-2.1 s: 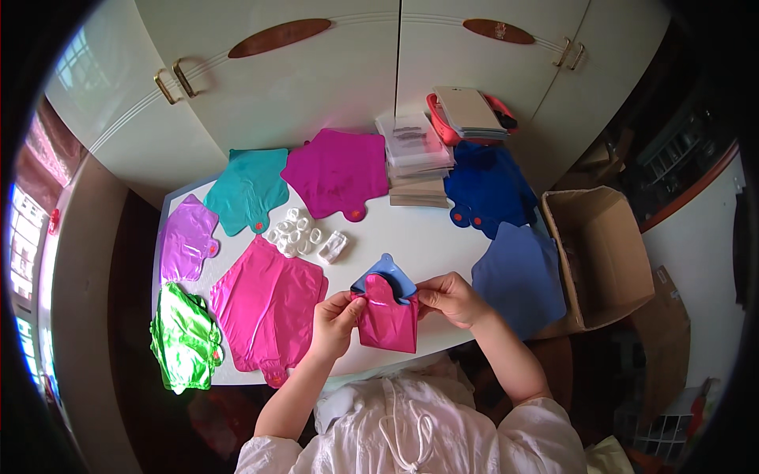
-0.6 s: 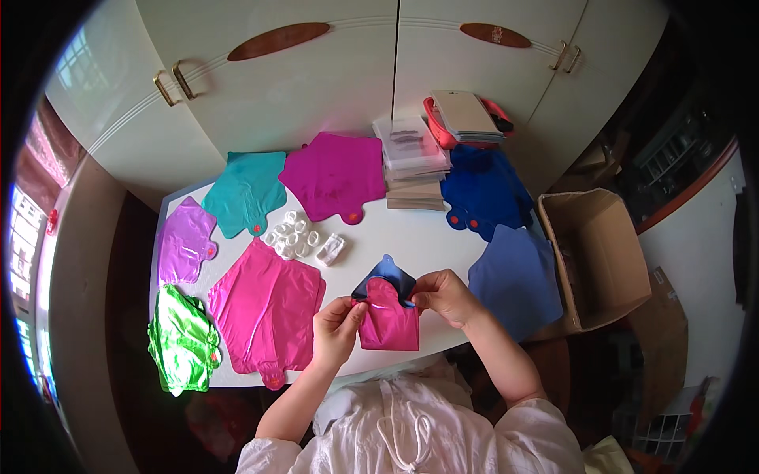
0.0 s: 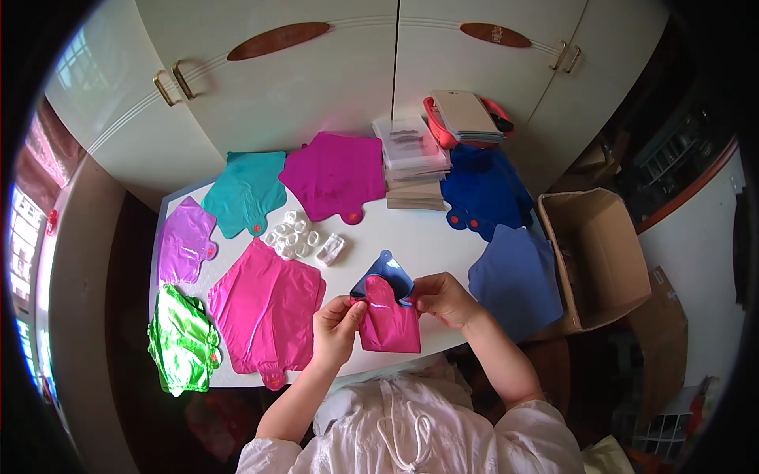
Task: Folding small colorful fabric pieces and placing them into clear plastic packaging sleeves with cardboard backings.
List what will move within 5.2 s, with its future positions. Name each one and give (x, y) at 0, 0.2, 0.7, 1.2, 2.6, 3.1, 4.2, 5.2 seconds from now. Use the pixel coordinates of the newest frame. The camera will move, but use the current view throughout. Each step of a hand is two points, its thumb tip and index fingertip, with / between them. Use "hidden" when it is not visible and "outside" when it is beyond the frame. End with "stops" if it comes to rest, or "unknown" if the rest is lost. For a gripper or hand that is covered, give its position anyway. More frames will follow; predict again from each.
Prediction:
folded pink and blue foil balloon: (388, 314) (386, 312) (386, 309) (393, 302) (396, 303) (400, 310) (405, 318) (403, 319)
left hand: (360, 304)/(364, 304) (359, 305)/(363, 303) (359, 302)/(363, 300) (371, 293)/(366, 296) (376, 297)/(369, 297) (376, 297)/(370, 291) (372, 321)/(375, 313) (385, 326)/(393, 306)
right hand: (416, 301)/(402, 294) (412, 299)/(401, 293) (406, 297)/(399, 291) (407, 282)/(407, 283) (408, 283)/(408, 278) (410, 288)/(412, 283) (414, 293)/(410, 291) (415, 310)/(412, 298)

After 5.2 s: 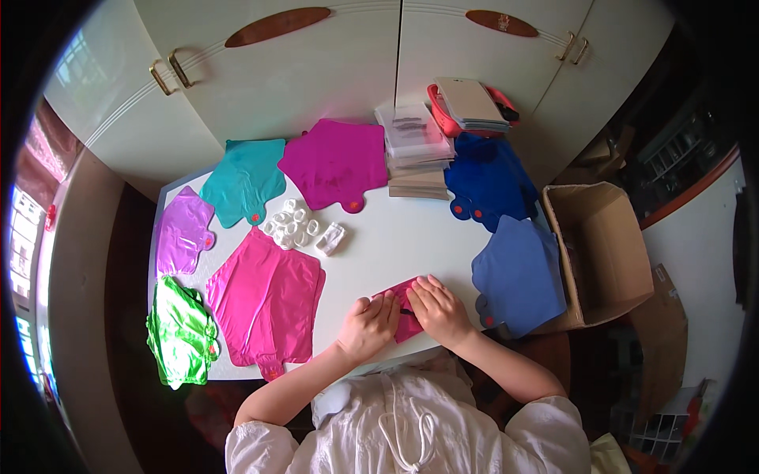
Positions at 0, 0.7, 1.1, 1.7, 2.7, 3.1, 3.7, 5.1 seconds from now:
left hand: (386, 318)/(394, 297) (398, 329)/(392, 300) (402, 332)/(398, 305) (403, 330)/(393, 308) (403, 331)/(404, 299) (402, 331)/(404, 301) (401, 329)/(403, 300) (420, 315)/(400, 273)
right hand: (416, 301)/(414, 290) (416, 299)/(415, 287) (418, 290)/(419, 279) (426, 292)/(422, 279) (441, 275)/(430, 264) (433, 274)/(428, 271) (407, 304)/(410, 273) (413, 307)/(403, 278)

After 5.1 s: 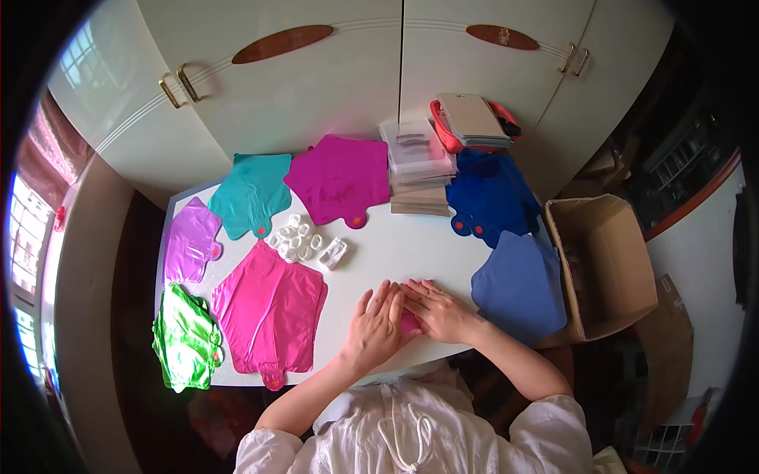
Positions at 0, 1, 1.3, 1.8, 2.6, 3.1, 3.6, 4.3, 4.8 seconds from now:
folded pink and blue foil balloon: (408, 315) (403, 333) (404, 335) (404, 335) (403, 335) (404, 335) (404, 334) (421, 299) (387, 303)
cardboard backing with blue flap: hidden (431, 196) (431, 196) (431, 196) (431, 196) (431, 193) (424, 196) (392, 288) (387, 290)
left hand: (419, 330)/(399, 289) (403, 222)/(403, 214) (409, 216)/(407, 208) (392, 212)/(388, 206) (354, 249)/(348, 241) (405, 209)/(400, 212) (407, 201)/(404, 197) (348, 334)/(343, 332) (376, 357)/(377, 331)
right hand: (412, 322)/(403, 293) (403, 361)/(404, 314) (403, 363)/(404, 315) (403, 363)/(404, 316) (402, 362)/(403, 316) (403, 363)/(404, 316) (402, 364)/(402, 315) (429, 299)/(425, 286) (388, 299)/(385, 282)

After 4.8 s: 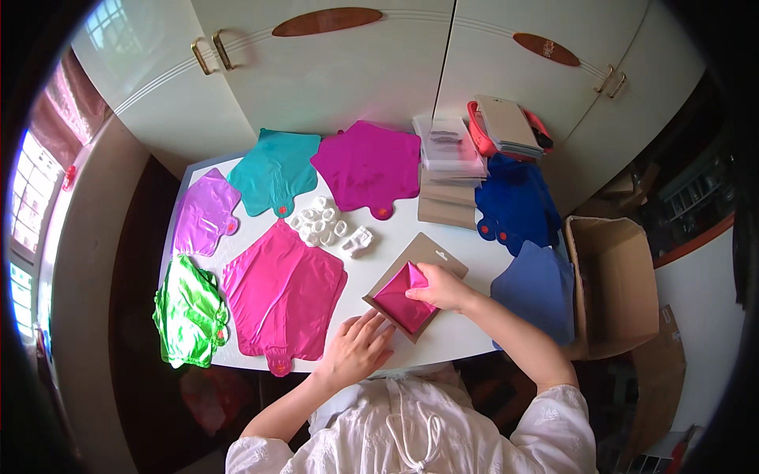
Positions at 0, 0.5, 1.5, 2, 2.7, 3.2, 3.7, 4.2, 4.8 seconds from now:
small white ribbon coil: hidden hidden hidden hidden hidden (346, 228) (406, 267) (407, 269) hidden
left hand: (388, 351)/(393, 325) (404, 356)/(404, 314) (407, 361)/(410, 314) unknown
right hand: (407, 293)/(405, 276) (405, 291)/(410, 272) (428, 275)/(411, 259) (437, 296)/(408, 265) (443, 303)/(401, 270) (349, 232)/(351, 230) (412, 273)/(413, 265) (407, 278)/(410, 260) (407, 279)/(405, 278)

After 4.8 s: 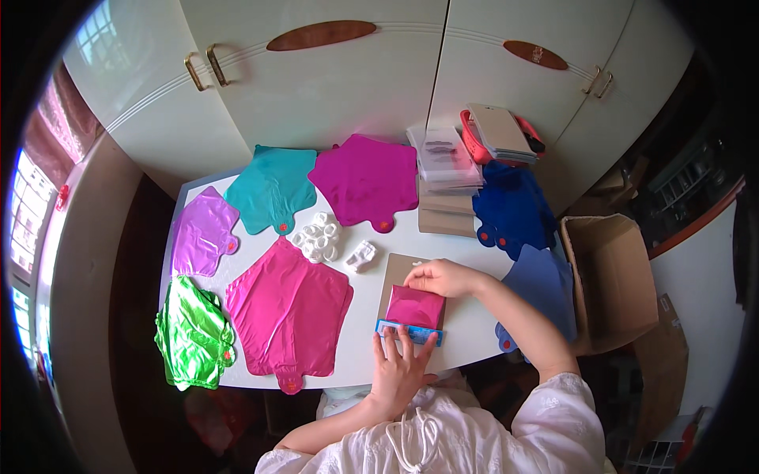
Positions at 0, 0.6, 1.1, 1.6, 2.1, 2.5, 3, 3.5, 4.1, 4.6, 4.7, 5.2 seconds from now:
clear plastic sleeve: (445, 156) (445, 156) (445, 156) (445, 156) (444, 156) (442, 179) (451, 216) (473, 268) (468, 268) (444, 259) (444, 255) (440, 247)
left hand: (432, 377)/(436, 332) (415, 355)/(433, 331) (411, 351)/(433, 331) (415, 348)/(434, 329) (416, 346)/(435, 328) (415, 346)/(434, 328) (413, 344)/(428, 323) (402, 337)/(416, 314) (396, 345)/(414, 327) (404, 355)/(424, 340) (403, 351)/(423, 336) (410, 332)/(430, 316)
right hand: (411, 290)/(409, 289) (382, 289)/(380, 269) (379, 293)/(389, 277) (378, 298)/(389, 282) (433, 184)/(438, 155) (446, 210)/(447, 172) (459, 242)/(458, 238) (460, 286)/(465, 277) (462, 280)/(463, 281) (437, 285)/(438, 284) stops

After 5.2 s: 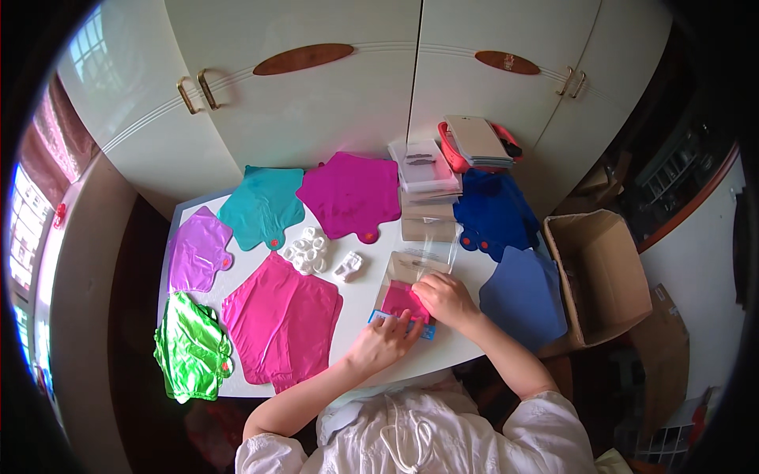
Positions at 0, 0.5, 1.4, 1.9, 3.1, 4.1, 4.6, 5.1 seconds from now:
folded pink and blue foil balloon: (406, 303) (404, 303) (407, 279) (407, 287) (401, 280) (388, 277) stops
cardboard backing with blue flap: (409, 294) (413, 293) (409, 270) (409, 276) (398, 270) stops
clear plastic sleeve: (423, 254) (424, 253) (417, 240) (410, 244) (390, 240) (392, 240) (392, 247) (391, 258)
left hand: (400, 337)/(418, 320) (405, 339)/(421, 321) (402, 318)/(423, 292) (403, 322)/(422, 298) (401, 319)/(417, 290) (382, 316)/(401, 290) (390, 323)/(409, 296) (394, 321)/(413, 293)
right hand: (419, 292)/(420, 293) (411, 291)/(413, 293) (443, 303)/(421, 296) (419, 309)/(419, 288) (448, 296)/(425, 291) (385, 295)/(380, 273) (407, 313)/(404, 308) (417, 313)/(409, 307)

